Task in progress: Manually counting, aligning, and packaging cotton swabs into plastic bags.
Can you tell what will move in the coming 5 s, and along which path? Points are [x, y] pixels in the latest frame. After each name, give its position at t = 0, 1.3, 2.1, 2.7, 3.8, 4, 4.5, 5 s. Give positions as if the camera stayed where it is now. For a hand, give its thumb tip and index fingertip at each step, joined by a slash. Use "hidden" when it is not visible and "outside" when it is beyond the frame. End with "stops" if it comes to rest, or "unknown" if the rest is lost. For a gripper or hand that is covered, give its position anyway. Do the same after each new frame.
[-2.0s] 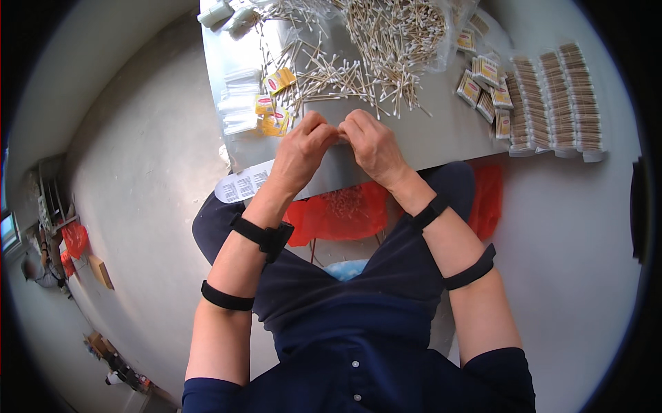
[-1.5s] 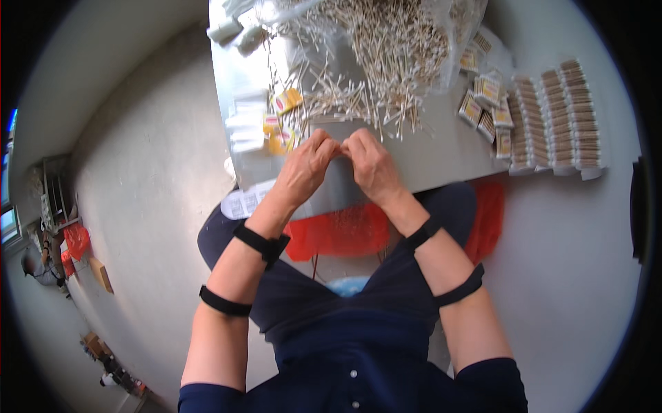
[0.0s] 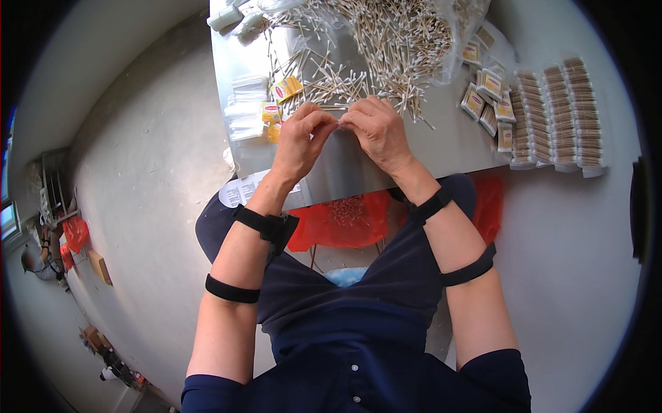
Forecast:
clear pack of cotton swabs with yellow label: [339, 127] [342, 145] [435, 361] [409, 384] [433, 389] [415, 378] [395, 363] [381, 276]
left hand: [333, 126]/[331, 122] [340, 183]/[327, 128] [430, 395]/[451, 407] [419, 407]/outside [442, 406]/[456, 411] [414, 393]/[421, 396] [397, 380]/[402, 385] [362, 320]/[358, 257]
right hand: [345, 124]/[347, 121] [373, 143]/[374, 138] [439, 311]/[404, 298] [430, 352]/[410, 342] [458, 351]/[436, 351] [440, 345]/[416, 345] [386, 341]/[366, 327] [382, 266]/[384, 257]

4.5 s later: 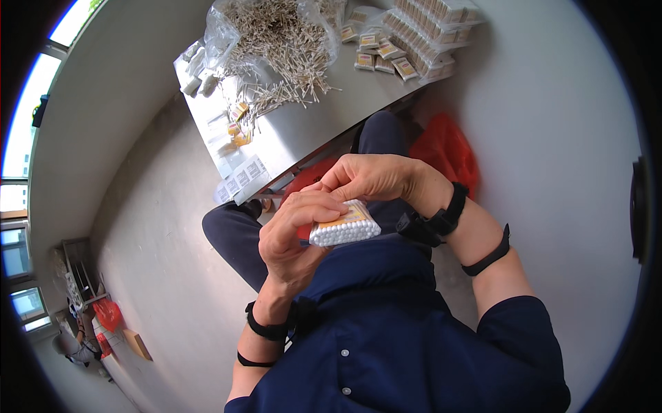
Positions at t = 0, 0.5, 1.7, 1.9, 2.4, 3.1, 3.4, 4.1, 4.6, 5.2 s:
clear pack of cotton swabs with yellow label: [343, 223] [313, 170] [298, 146] [297, 143] [291, 135] [288, 141] [298, 142] [290, 135] [291, 132] [295, 132]
left hand: [347, 234]/[336, 213] [297, 192]/[280, 152] [296, 147]/[297, 141] [292, 143]/[295, 139] [287, 140]/[285, 137] [292, 141]/[288, 135] [294, 143]/[290, 137] [287, 139]/[284, 133] [287, 136]/[284, 134] [293, 136]/[291, 132]
right hand: [325, 204]/[313, 210] [307, 159]/[307, 154] [301, 141]/[299, 138] [302, 139]/[299, 136] [299, 131]/[300, 126] [298, 133]/[299, 123] [302, 132]/[303, 125] stops

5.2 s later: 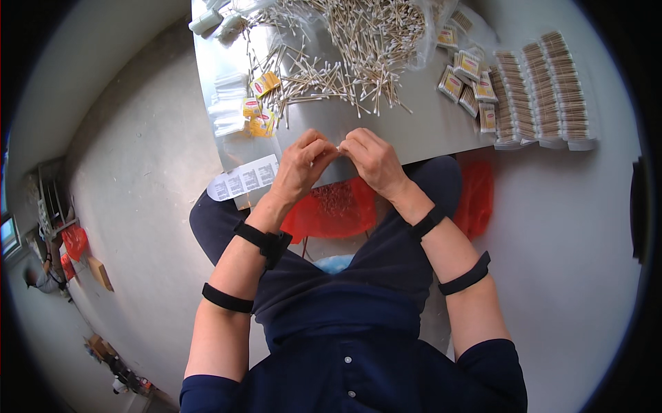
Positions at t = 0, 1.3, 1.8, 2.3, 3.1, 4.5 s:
clear pack of cotton swabs with yellow label: [339, 152] [345, 146] [344, 151] [341, 155] [341, 160] [419, 351]
left hand: [334, 155]/[334, 149] [338, 151]/[339, 147] [337, 157]/[338, 143] [341, 162]/[339, 150] [341, 161]/[342, 149] [433, 340]/[441, 352]

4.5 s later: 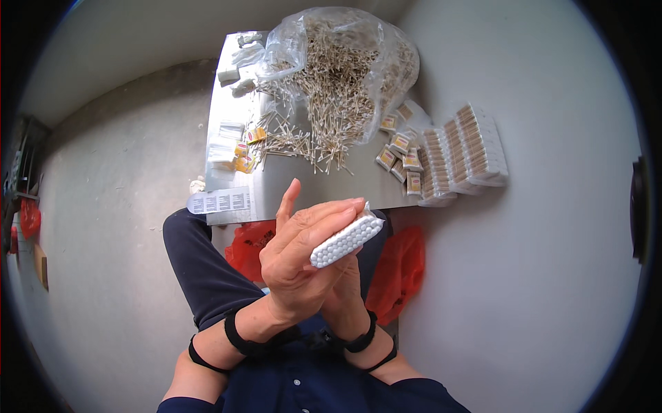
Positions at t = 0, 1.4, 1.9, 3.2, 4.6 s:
clear pack of cotton swabs with yellow label: [346, 237] [306, 227] [323, 232] [371, 266] [347, 235]
left hand: [357, 246]/[356, 213] [245, 217]/[259, 169] [274, 235]/[278, 179] [373, 274]/[369, 248] [343, 248]/[345, 220]

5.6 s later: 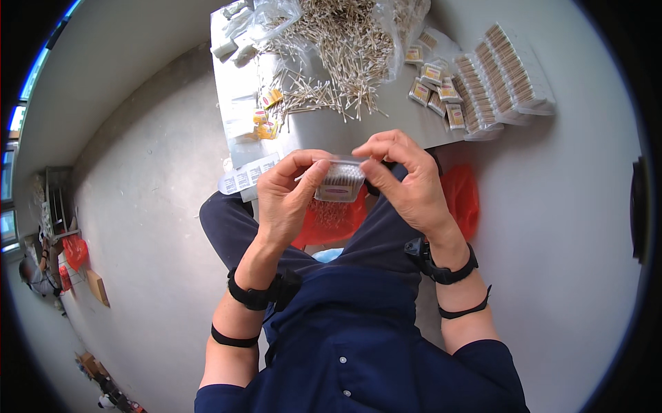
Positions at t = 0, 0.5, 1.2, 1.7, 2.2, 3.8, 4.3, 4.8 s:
clear pack of cotton swabs with yellow label: [339, 180] [367, 183] [423, 176] [458, 195] [421, 157] [451, 85] [434, 82] [360, 43]
left hand: [323, 165]/[330, 161] [342, 187]/[341, 180] [322, 182]/[323, 185] [348, 194]/[350, 191] [353, 173]/[353, 172] [287, 197]/[290, 191] [334, 166]/[337, 158] [341, 142]/[338, 133]
right hand: [366, 159]/[366, 150] [357, 184]/[363, 176] [397, 164]/[388, 158] [374, 190]/[376, 194] [366, 187]/[363, 169] [457, 87]/[465, 81] [425, 97]/[447, 79] [354, 160]/[392, 125]

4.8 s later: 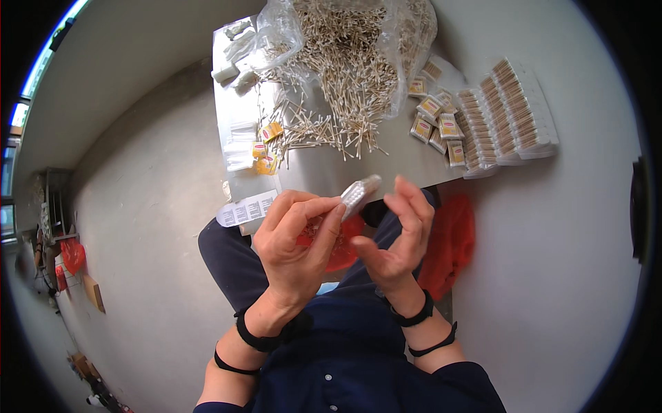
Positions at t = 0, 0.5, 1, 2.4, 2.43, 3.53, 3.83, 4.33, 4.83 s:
clear pack of cotton swabs with yellow label: [358, 195] [348, 284] [335, 283] [447, 125] [445, 124] [420, 125] stops
small empty clear plastic bag: hidden hidden hidden hidden hidden [249, 162] [247, 169] [252, 186] [255, 183]
left hand: [337, 209]/[334, 202] [350, 265]/[342, 241] [339, 263]/[334, 258] [311, 261]/[314, 253] [311, 260]/[313, 252] [253, 223]/[257, 217] [243, 201]/[248, 194] [244, 206]/[246, 202] [244, 203]/[252, 200]
right hand: [350, 227]/[390, 195] [357, 234]/[351, 240] [344, 250]/[351, 248] [455, 136]/[457, 135] [448, 137]/[450, 136] [254, 156]/[255, 150] [254, 157]/[259, 154] [262, 188]/[261, 183] [265, 198]/[266, 197]

